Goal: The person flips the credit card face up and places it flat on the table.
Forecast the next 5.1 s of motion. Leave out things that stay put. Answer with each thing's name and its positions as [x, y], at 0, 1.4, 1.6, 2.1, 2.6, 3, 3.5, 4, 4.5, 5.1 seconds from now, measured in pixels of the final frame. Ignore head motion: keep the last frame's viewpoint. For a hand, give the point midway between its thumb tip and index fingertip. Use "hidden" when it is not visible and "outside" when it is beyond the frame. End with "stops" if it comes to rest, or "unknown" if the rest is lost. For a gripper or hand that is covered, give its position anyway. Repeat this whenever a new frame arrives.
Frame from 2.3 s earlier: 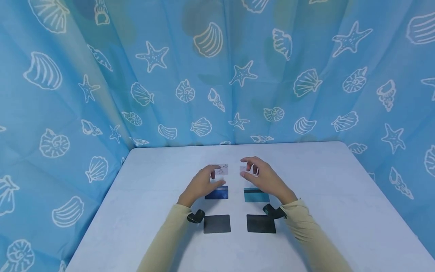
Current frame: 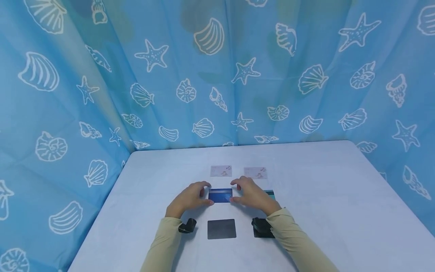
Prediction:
left hand: [216, 193] [215, 194] [215, 194] [215, 194] [217, 193] [220, 191] [223, 190] [227, 192] stops

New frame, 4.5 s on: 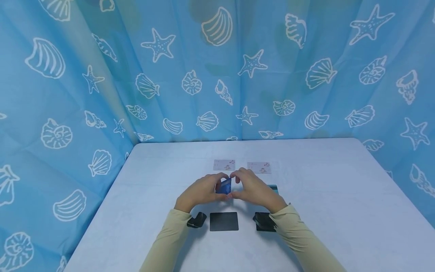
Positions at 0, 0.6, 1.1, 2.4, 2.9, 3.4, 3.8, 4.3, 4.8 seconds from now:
left hand: [232, 187] [231, 185] [230, 184] [227, 179] [222, 179] [218, 181] [218, 182] [218, 185] [219, 187]

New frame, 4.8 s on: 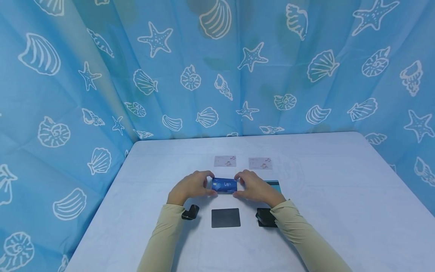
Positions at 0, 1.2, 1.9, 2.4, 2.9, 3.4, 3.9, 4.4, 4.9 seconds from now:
left hand: [219, 184] [219, 186] [219, 186] [220, 179] [226, 171] [250, 168] [256, 178] [258, 184] [257, 186]
right hand: [236, 185] [236, 185] [236, 186] [241, 170] [253, 158] [266, 164] [269, 173] [271, 183] [275, 187]

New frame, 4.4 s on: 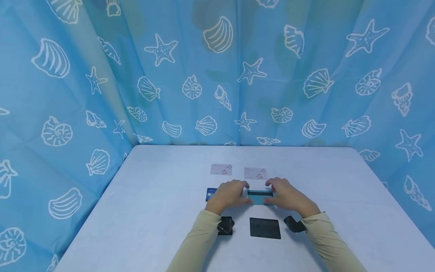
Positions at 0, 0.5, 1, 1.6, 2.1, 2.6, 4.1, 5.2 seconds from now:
left hand: [252, 193] [252, 195] [252, 194] [252, 194] [251, 194] [253, 192] [262, 192] [262, 190]

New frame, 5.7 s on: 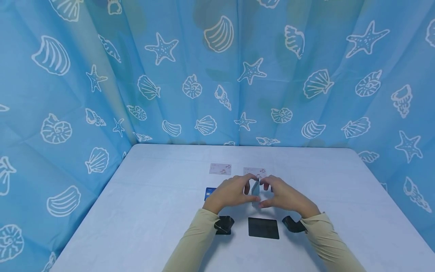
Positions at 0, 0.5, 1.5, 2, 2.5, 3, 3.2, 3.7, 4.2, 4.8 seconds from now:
left hand: [260, 188] [261, 187] [254, 181] [251, 183] [249, 185] [248, 188] [248, 189] [248, 192] stops

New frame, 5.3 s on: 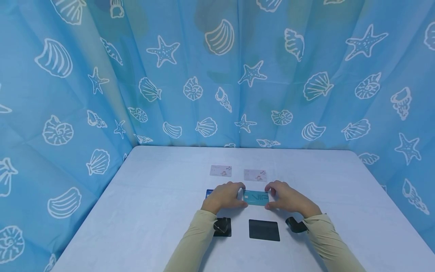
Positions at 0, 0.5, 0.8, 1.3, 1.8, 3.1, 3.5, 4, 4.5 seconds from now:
left hand: [248, 194] [248, 189] [247, 183] [244, 179] [228, 189] [214, 223] stops
right hand: [266, 197] [264, 184] [263, 178] [260, 178] [250, 189] [233, 216] [232, 223] [230, 226] [230, 226]

